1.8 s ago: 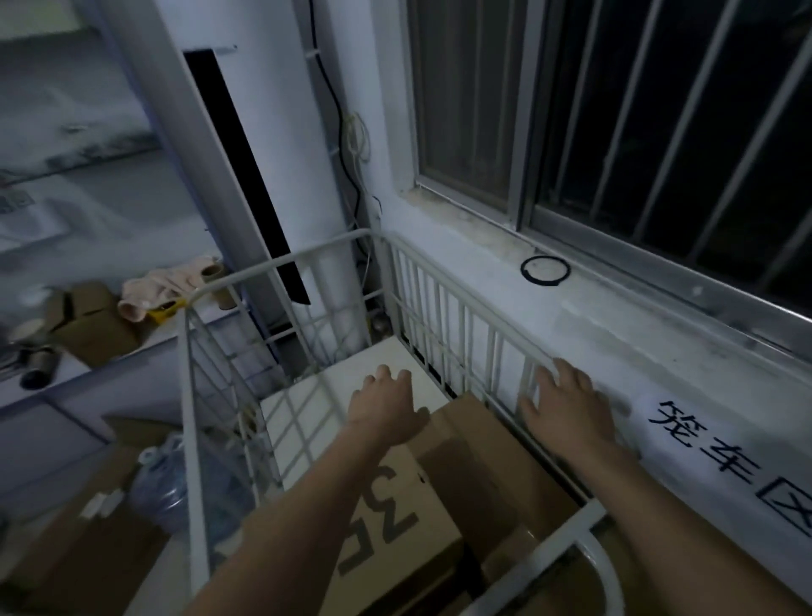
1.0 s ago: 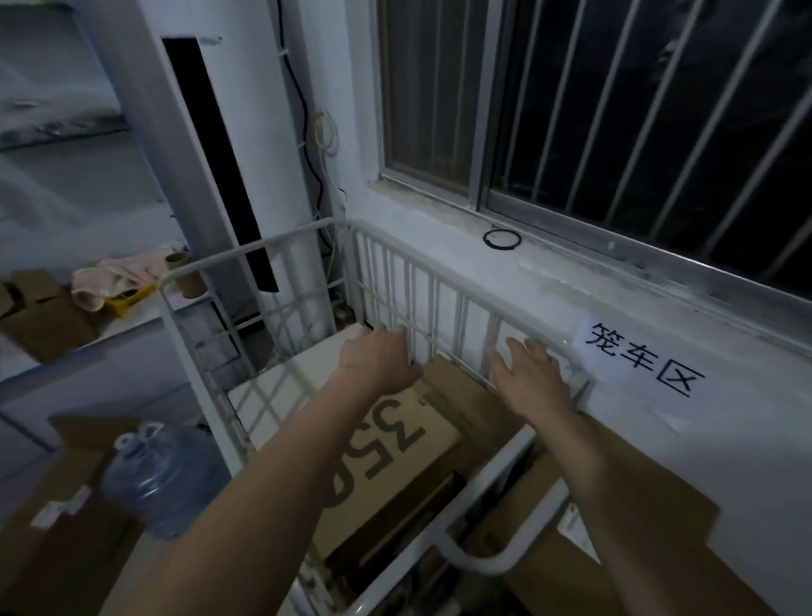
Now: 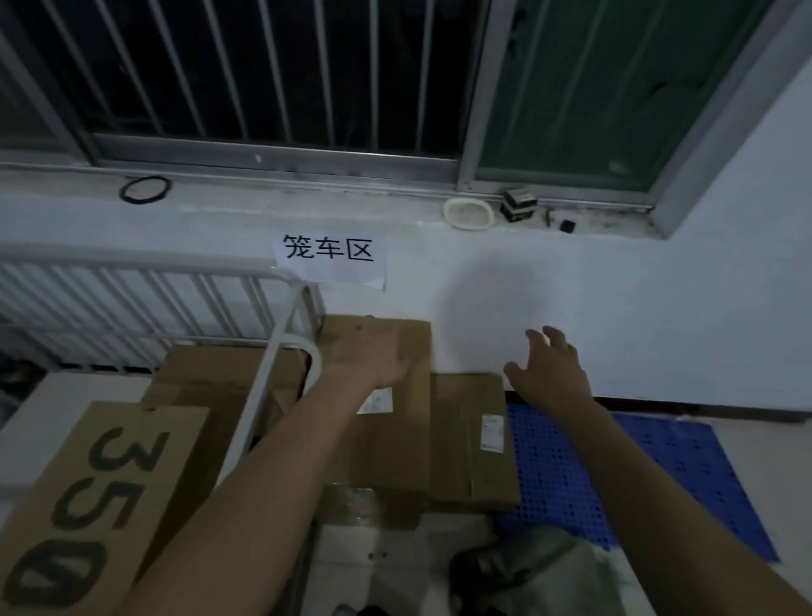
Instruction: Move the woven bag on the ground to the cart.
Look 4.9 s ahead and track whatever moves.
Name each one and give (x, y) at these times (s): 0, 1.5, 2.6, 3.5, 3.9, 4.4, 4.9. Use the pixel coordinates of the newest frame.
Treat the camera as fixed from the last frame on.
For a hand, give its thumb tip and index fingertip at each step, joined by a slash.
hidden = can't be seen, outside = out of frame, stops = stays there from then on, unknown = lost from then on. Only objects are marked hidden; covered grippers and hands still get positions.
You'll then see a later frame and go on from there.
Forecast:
taped cardboard box with yellow-cornered label: (471, 441) (476, 446) (591, 393) (645, 394) (650, 383) (518, 337) (233, 275)
left hand: (409, 353)/(391, 327) (475, 458)/(456, 432) (590, 395)/(547, 354) (642, 391)/(549, 317) (644, 379)/(549, 302) (518, 339)/(421, 277) (208, 274)/(124, 242)
right hand: (506, 361)/(531, 328) (493, 452)/(505, 437) (610, 401)/(642, 386) (685, 376)/(717, 342) (690, 368)/(720, 336) (559, 324)/(581, 283) (273, 252)/(306, 214)

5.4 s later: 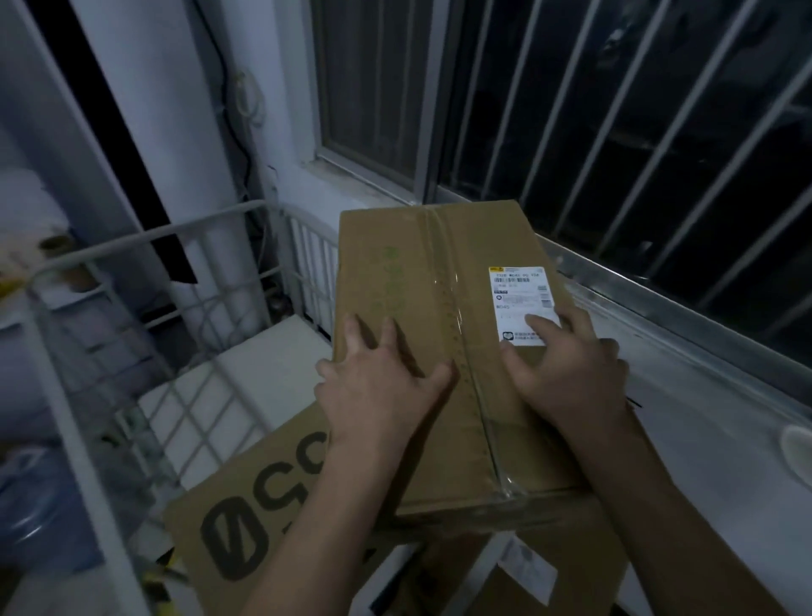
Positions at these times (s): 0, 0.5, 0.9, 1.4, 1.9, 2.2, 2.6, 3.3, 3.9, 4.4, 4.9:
taped cardboard box with yellow-cornered label: (457, 353) (422, 319) (416, 332) (398, 358) (401, 380) (407, 395) (409, 407) (403, 388) stops
left hand: (451, 357)/(387, 314) (441, 321)/(377, 300) (457, 344)/(384, 322) (449, 372)/(382, 356) (445, 404)/(386, 386) (443, 412)/(389, 396) (428, 438)/(394, 414) (411, 410)/(390, 400) (431, 416)/(408, 403) (467, 489)/(456, 467) outside/(577, 560)
right hand: (505, 347)/(530, 318) (468, 291)/(476, 272) (461, 302)/(463, 286) (443, 324)/(443, 314) (443, 385)/(446, 352) (444, 393)/(442, 359) (455, 413)/(447, 383) (471, 391)/(468, 379) (502, 418)/(501, 395) (577, 596)/(597, 575) outside

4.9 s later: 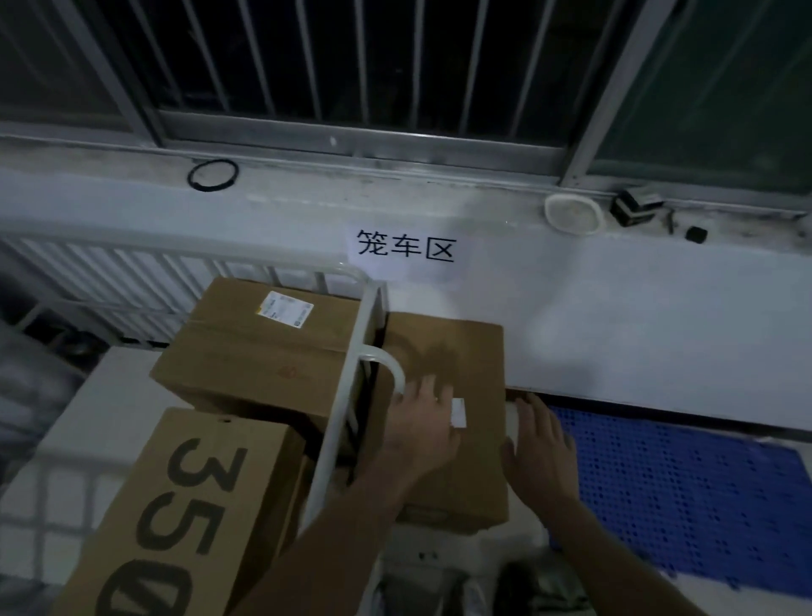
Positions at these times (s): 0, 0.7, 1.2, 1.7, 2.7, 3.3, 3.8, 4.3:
large cardboard box with red-stamped label: (450, 413) (444, 421) (449, 422) (467, 422) (645, 371) (559, 376) (372, 444) (317, 455)
left hand: (454, 427)/(445, 383) (417, 424)/(395, 402) (428, 420)/(398, 396) (453, 417)/(418, 384) (673, 367)/(553, 280) (546, 381)/(436, 294) (285, 465)/(190, 356) (206, 486)/(100, 383)
right hand: (506, 443)/(520, 402) (469, 433)/(487, 414) (477, 430)/(493, 412) (493, 423)/(516, 403) (764, 387)/(802, 338) (665, 400)/(728, 333) (404, 506)/(529, 411) (340, 506)/(470, 411)

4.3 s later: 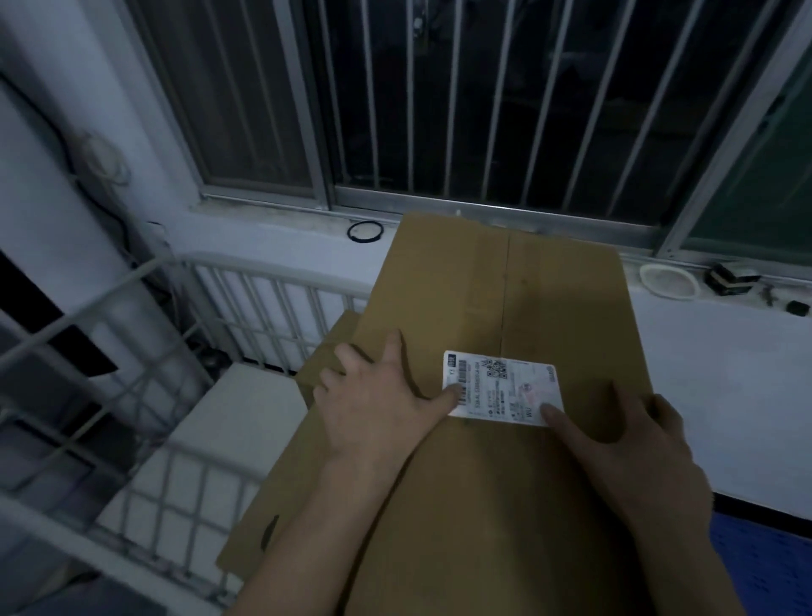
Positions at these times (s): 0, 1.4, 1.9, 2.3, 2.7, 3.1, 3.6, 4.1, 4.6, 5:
large cardboard box with red-stamped label: (495, 406) (168, 354) (157, 318) (150, 311) (194, 339) (243, 381) (266, 411) (275, 420) (276, 427) (276, 427)
left hand: (466, 385)/(393, 328) (143, 330)/(129, 293) (145, 310)/(137, 281) (142, 304)/(136, 279) (175, 337)/(175, 318) (224, 387)/(223, 362) (249, 423)/(245, 394) (259, 434)/(254, 404) (246, 404)/(245, 383) (186, 359)/(187, 346)
right hand: (545, 409)/(617, 382) (218, 347)/(281, 337) (159, 316)/(246, 304) (160, 308)/(229, 302) (199, 348)/(253, 346) (249, 391)/(290, 388) (273, 424)/(306, 417) (282, 428)/(314, 428) (262, 433)/(287, 419) (213, 381)/(240, 369)

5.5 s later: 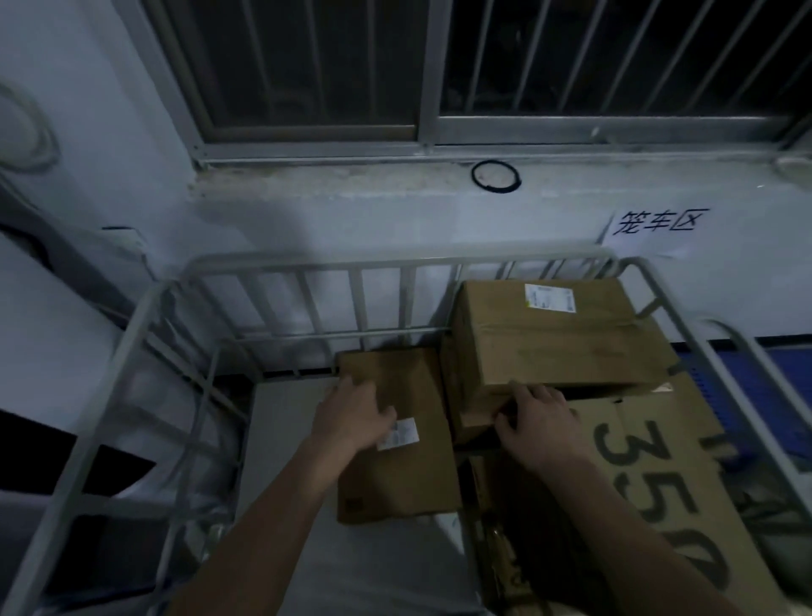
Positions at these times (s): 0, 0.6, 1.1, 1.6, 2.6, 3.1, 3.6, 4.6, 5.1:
large cardboard box with dark center seam: (695, 413) (695, 413) (695, 413) (695, 413) (695, 413) (695, 413) (695, 413) (663, 400) (652, 396)
left hand: (393, 407)/(376, 406) (560, 402)/(522, 372) (700, 431)/(670, 440) (707, 397)/(664, 377) outside outside outside (631, 398)/(611, 385) (627, 383)/(604, 375)
right hand: (499, 413)/(513, 381) (674, 436)/(679, 400) outside outside outside outside outside (677, 391)/(678, 375) (666, 383)/(671, 365)

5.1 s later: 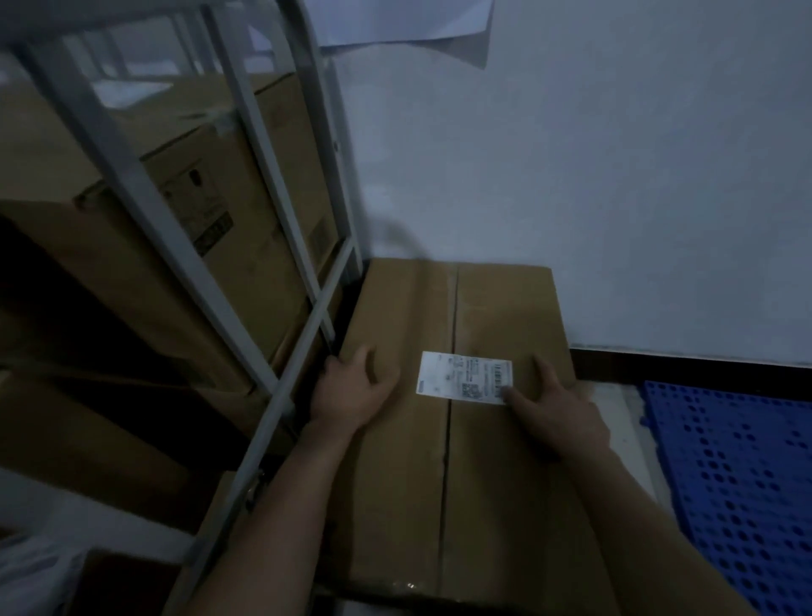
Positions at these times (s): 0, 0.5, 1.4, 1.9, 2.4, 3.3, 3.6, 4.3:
large cardboard box with dark center seam: (450, 406) (477, 398) hidden hidden hidden hidden hidden hidden
left hand: (397, 367)/(370, 347) (450, 359)/(389, 323) unknown
right hand: (502, 384)/(540, 353) (519, 370)/(574, 340) unknown

